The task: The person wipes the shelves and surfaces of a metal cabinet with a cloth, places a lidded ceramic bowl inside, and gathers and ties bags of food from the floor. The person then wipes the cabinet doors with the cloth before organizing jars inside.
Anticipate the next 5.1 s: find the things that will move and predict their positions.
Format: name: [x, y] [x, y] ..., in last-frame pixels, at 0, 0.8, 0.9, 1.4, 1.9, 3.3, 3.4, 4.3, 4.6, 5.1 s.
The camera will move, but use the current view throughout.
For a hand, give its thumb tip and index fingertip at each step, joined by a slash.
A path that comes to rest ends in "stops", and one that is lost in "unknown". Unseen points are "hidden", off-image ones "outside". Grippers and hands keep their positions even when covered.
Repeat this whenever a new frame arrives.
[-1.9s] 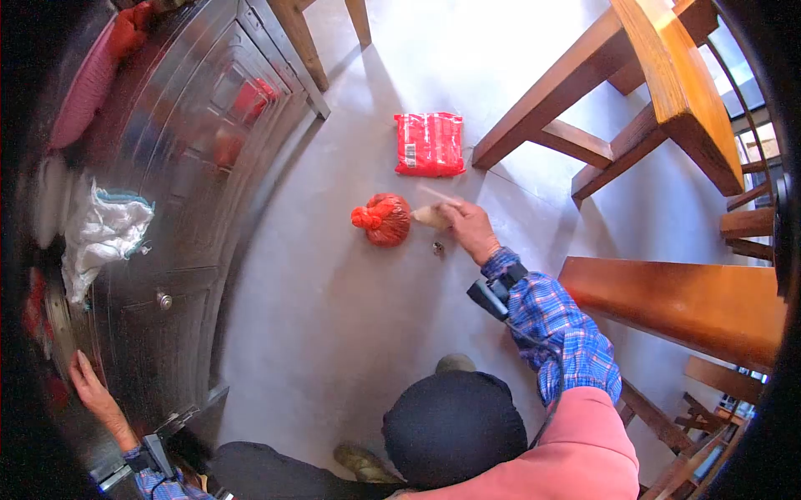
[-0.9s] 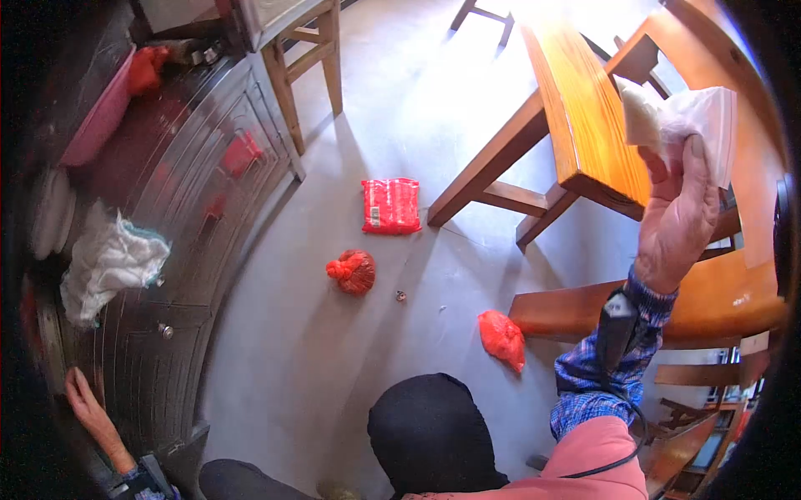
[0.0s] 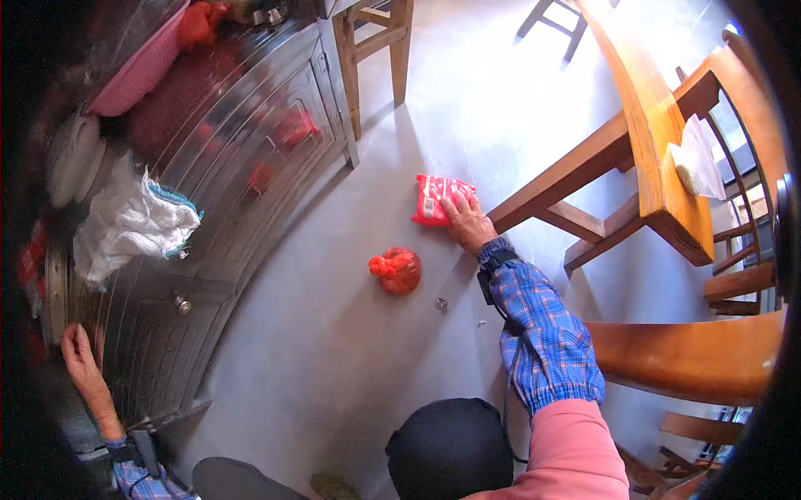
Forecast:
red printed food packet: [444, 201] [647, 33] [648, 51] [662, 86] [657, 103] stops
red plastic bag of dark beans: [397, 270] [397, 270] [397, 270] [397, 270] [394, 273] [398, 338] [397, 333] [399, 345] [398, 339] [378, 356]
left hand: [77, 331]/[75, 322] [82, 326]/[82, 322] [81, 326]/[80, 320] [80, 328]/[79, 321] [79, 325]/[79, 319] [396, 346]/[389, 325] [388, 341]/[388, 320] [378, 347]/[384, 336] [384, 356]/[385, 347] [384, 358]/[388, 376]
right hand: [453, 221]/[446, 192] [621, 26]/[609, 31] [634, 37]/[620, 37] [620, 50]/[607, 35] [405, 273]/[395, 244] [403, 340]/[407, 335] [403, 342]/[408, 337] [416, 331]/[413, 316] [417, 329]/[412, 312] [397, 345]/[390, 325]

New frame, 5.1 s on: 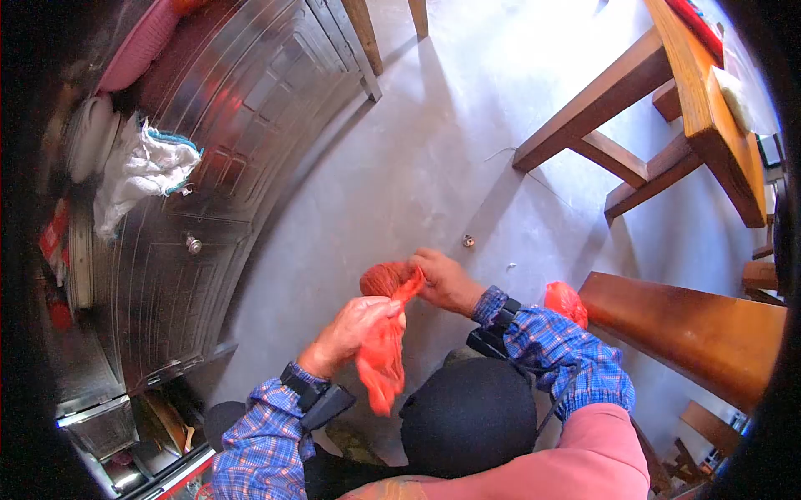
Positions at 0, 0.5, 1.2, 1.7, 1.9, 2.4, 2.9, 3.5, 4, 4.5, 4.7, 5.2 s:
red plastic bag of dark beans: [389, 294] [401, 276] [397, 256] [398, 238] [397, 256] [411, 257] [420, 243] [421, 256] [426, 260] [401, 261] [400, 262] [406, 276]
left hand: [391, 296]/[396, 316] [380, 257]/[369, 241] [351, 253]/[353, 246] [339, 270]/[332, 265] [363, 281]/[358, 276] [328, 283]/[325, 294] [359, 283]/[356, 234] [362, 280]/[351, 228] [351, 277]/[354, 227] [305, 268]/[323, 229] [297, 269]/[320, 232] [307, 277]/[333, 240]
right hand: [412, 283]/[406, 261] [421, 281]/[409, 271] [449, 244]/[447, 229] [472, 228]/[475, 213] [416, 243]/[402, 238] [483, 268]/[482, 264] [429, 278]/[412, 267] [392, 250]/[390, 242] [397, 267]/[389, 252] [383, 257]/[358, 273] [379, 267]/[350, 284] [419, 267]/[409, 256]

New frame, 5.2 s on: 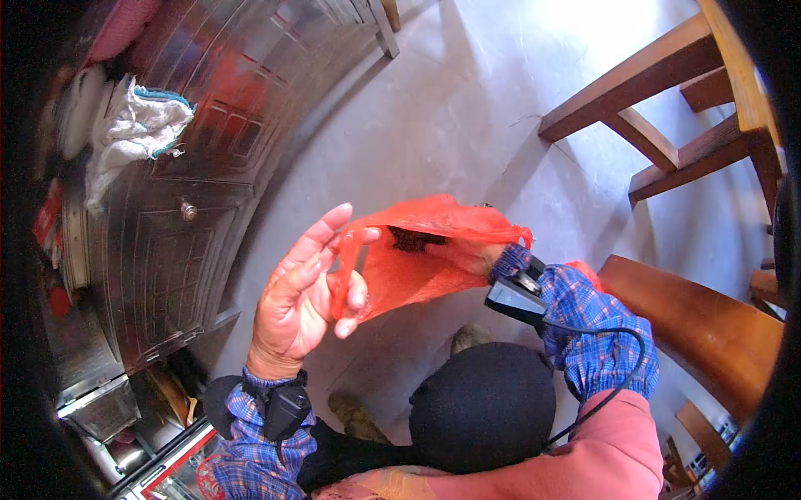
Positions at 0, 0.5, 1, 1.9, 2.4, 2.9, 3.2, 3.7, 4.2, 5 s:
red plastic bag of dark beans: [423, 246] [427, 241] [443, 245] [440, 246] [433, 248] [456, 232] [371, 230] [166, 282] [120, 365] [164, 395]
left hand: [310, 247]/[342, 203] [343, 242]/[370, 201] [347, 246]/[378, 206] [331, 255]/[368, 220] [338, 261]/[349, 227] [434, 278]/[448, 227] [342, 300]/[295, 215] [277, 330]/[230, 274] [213, 380]/[228, 350] [172, 403]/[170, 370]
right hand: [436, 236]/[426, 224] [398, 228]/[393, 211] [424, 217]/[403, 216] [475, 229]/[471, 215] [513, 230]/[503, 202] [421, 217]/[393, 203] [337, 225]/[344, 204] [88, 292]/[107, 250] [116, 444]/[80, 414] [155, 430]/[186, 429]

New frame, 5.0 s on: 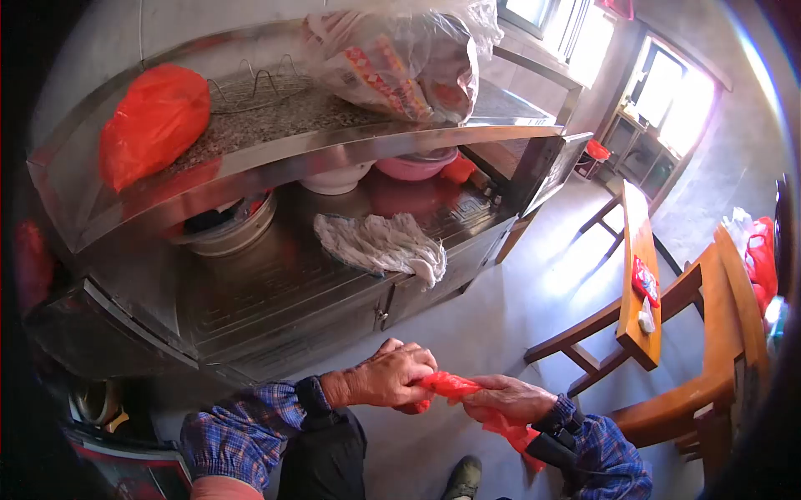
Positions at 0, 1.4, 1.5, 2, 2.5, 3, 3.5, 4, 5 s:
red plastic bag of dark beans: [432, 391] [502, 375] [482, 411] [431, 381] [463, 329] [466, 303] [448, 309] [442, 335] [286, 267]
left hand: [432, 398]/[432, 382] [477, 363]/[484, 366] [481, 384]/[484, 388] [437, 347]/[447, 344] [442, 347]/[452, 332] [458, 322]/[460, 310] [444, 326]/[444, 316] [447, 334]/[449, 324] [236, 249]/[244, 230]
right hand: [467, 392]/[458, 404] [444, 383]/[428, 393] [464, 376]/[449, 374] [452, 371]/[456, 366] [447, 364]/[455, 346] [469, 327]/[474, 316] [460, 328]/[461, 321] [464, 336]/[461, 326] [450, 344]/[456, 335]

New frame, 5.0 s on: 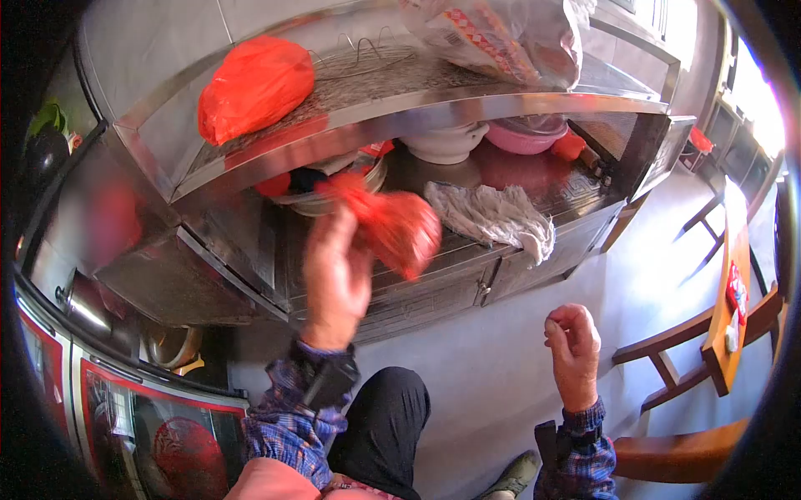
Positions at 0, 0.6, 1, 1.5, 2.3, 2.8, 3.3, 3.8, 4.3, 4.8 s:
red plastic bag of dark beans: [393, 226] [309, 166] [306, 167] stops
white cloth with blue edge: [492, 216] [492, 216] [492, 216] [492, 216] [522, 191] [396, 245] [536, 205] [570, 220] [597, 230] [543, 243]
left hand: [342, 204]/[352, 187] [302, 160]/[288, 149] [318, 166]/[300, 152] [383, 287]/[364, 245] [369, 272]/[343, 239] [355, 268]/[330, 234] [362, 274]/[347, 251] [507, 294]/[496, 267] [516, 295]/[501, 267] [493, 314]/[493, 289]
right hand: [548, 325]/[555, 317] [544, 330]/[550, 323] [531, 332]/[536, 328] [539, 293]/[543, 265] [508, 201]/[506, 184] [371, 275]/[351, 247] [536, 214]/[528, 202] [593, 227]/[593, 210] [622, 234]/[614, 219] [566, 251]/[565, 233]

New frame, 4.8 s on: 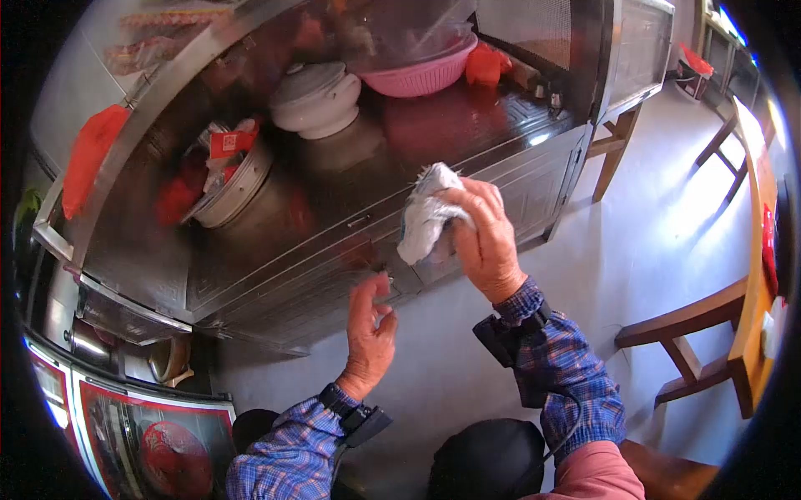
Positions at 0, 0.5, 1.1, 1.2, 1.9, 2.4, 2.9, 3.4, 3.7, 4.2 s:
white cloth with blue edge: [429, 212] [454, 312] [403, 274] [406, 281] [560, 363] [526, 337] [565, 166] [611, 377] [694, 345] [323, 350]
steel lower cabinet door with knob: [300, 304] [310, 298] [308, 295] [309, 307] [309, 313] [309, 313] [309, 313] [309, 313] [309, 313] [251, 396]
steel lower cabinet door with embossed panel: [513, 206] [513, 206] [490, 203] [489, 201] [549, 274] [566, 249] [563, 276] [586, 264] [594, 255] [594, 255]
left hand: [392, 313]/[384, 281] [380, 273]/[393, 279] [388, 287]/[398, 283] [395, 306]/[403, 301] [486, 390]/[486, 348] [558, 394]/[557, 360] [557, 398]/[549, 365] [524, 401]/[536, 364] [382, 352]/[373, 320] [277, 408]/[242, 375]
right hand: [460, 219]/[448, 193] [470, 294]/[461, 286] [421, 269]/[398, 227] [422, 270]/[400, 228] [552, 370]/[549, 339] [572, 326]/[571, 317] [582, 155]/[580, 151] [621, 396]/[628, 384] [696, 373]/[702, 363] [321, 329]/[318, 324]

